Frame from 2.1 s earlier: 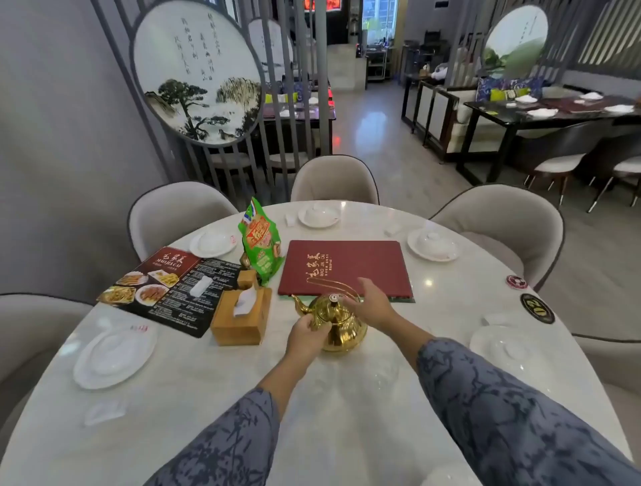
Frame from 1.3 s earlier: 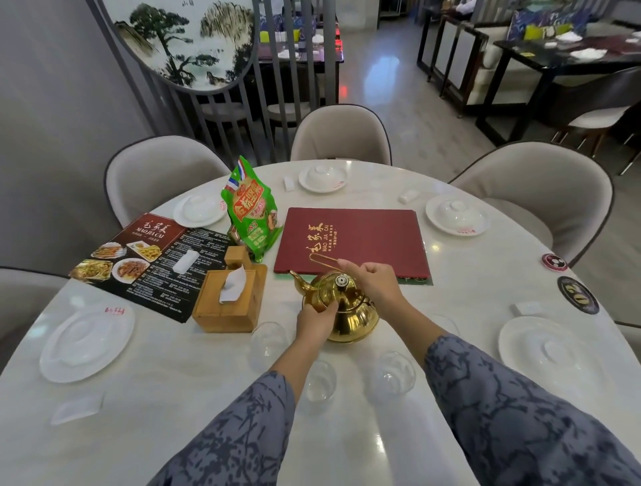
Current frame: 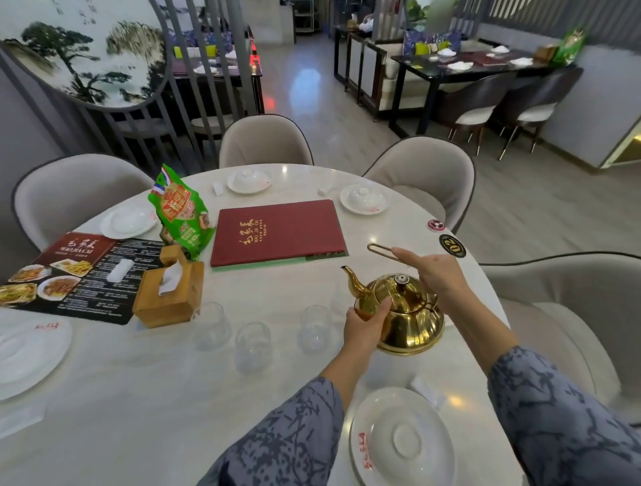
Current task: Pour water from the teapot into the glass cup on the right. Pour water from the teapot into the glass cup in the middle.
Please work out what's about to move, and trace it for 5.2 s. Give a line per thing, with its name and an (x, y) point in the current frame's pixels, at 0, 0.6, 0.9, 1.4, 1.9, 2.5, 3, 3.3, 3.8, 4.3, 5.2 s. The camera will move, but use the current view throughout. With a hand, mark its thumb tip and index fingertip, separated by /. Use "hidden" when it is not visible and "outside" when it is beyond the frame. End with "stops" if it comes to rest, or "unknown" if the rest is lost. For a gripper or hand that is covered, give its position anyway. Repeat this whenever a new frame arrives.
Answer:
golden teapot: (402, 314) (412, 312) (411, 311) (414, 305) (419, 296) (422, 294) (423, 294) (423, 296) (414, 311) (408, 318) (393, 345)
left hand: (389, 296)/(366, 308) (396, 295)/(389, 313) (396, 296)/(397, 313) (398, 293)/(396, 310) (400, 285)/(399, 301) (403, 284)/(401, 301) (404, 282)/(400, 302) (403, 284)/(401, 302) (399, 293)/(395, 311) (391, 302)/(382, 315) (372, 332)/(371, 345)
right hand: (393, 248)/(422, 273) (385, 249)/(414, 269) (379, 246)/(402, 266) (375, 243)/(400, 255) (374, 236)/(400, 245) (374, 237)/(399, 244) (374, 236)/(399, 244) (374, 235)/(400, 244) (388, 244)/(410, 267) (382, 251)/(409, 275) (345, 281)/(368, 293)

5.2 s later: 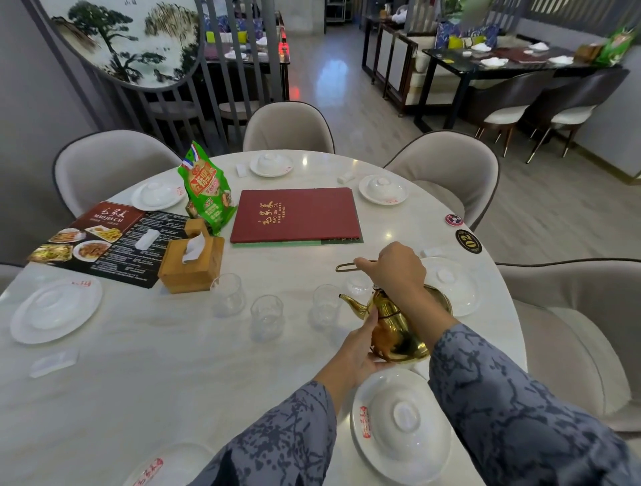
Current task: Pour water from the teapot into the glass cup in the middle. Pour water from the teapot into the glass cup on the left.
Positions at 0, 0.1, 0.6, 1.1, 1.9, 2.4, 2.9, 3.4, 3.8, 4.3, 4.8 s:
golden teapot: (401, 324) (402, 322) (403, 312) (405, 306) (408, 297) (407, 304) (400, 322) (382, 334) (339, 346) (324, 340) (321, 328)
left hand: (381, 309)/(379, 324) (381, 308)/(380, 323) (382, 299)/(381, 316) (381, 293)/(382, 311) (385, 285)/(387, 303) (384, 291)/(385, 308) (385, 305)/(383, 320) (364, 314)/(358, 327) (317, 324)/(319, 341) (299, 320)/(306, 339) (295, 314)/(305, 330)
right hand: (359, 259)/(381, 272) (357, 257)/(380, 270) (351, 251)/(375, 259) (348, 246)/(372, 253) (352, 238)/(374, 244) (354, 244)/(377, 250) (369, 253)/(392, 274) (353, 259)/(379, 288) (310, 269)/(328, 292) (283, 268)/(299, 283) (268, 265)/(283, 275)

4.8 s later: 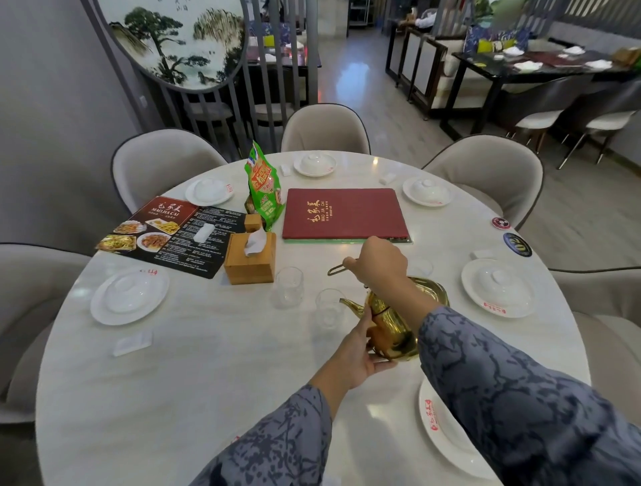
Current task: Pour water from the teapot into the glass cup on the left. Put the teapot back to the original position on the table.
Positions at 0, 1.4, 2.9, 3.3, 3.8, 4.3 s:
golden teapot: (400, 320) (411, 306) (388, 304) (363, 279) (352, 267) (354, 259)
left hand: (374, 306)/(376, 322) (384, 295)/(390, 310) (367, 286)/(367, 303) (344, 265)/(346, 284) (331, 260)/(336, 273) (333, 255)/(339, 269)
right hand: (348, 258)/(366, 268) (353, 247)/(371, 253) (357, 232)/(379, 252) (322, 218)/(345, 228) (302, 219)/(322, 225) (297, 217)/(316, 218)

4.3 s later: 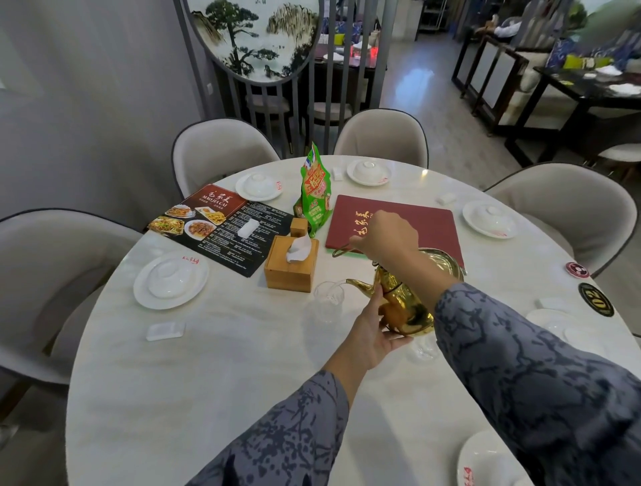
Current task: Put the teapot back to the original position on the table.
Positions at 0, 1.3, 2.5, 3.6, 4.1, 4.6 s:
golden teapot: (410, 294) (413, 286) (415, 304) (399, 271) (398, 281) (403, 283)
left hand: (386, 284)/(388, 299) (387, 282)/(393, 296) (394, 289)/(392, 305) (397, 255)/(370, 269) (400, 268)/(373, 283) (398, 276)/(378, 291)
right hand: (353, 236)/(375, 242) (348, 238)/(369, 238) (379, 233)/(406, 249) (408, 225)/(423, 242) (410, 243)/(427, 260) (408, 241)/(416, 262)

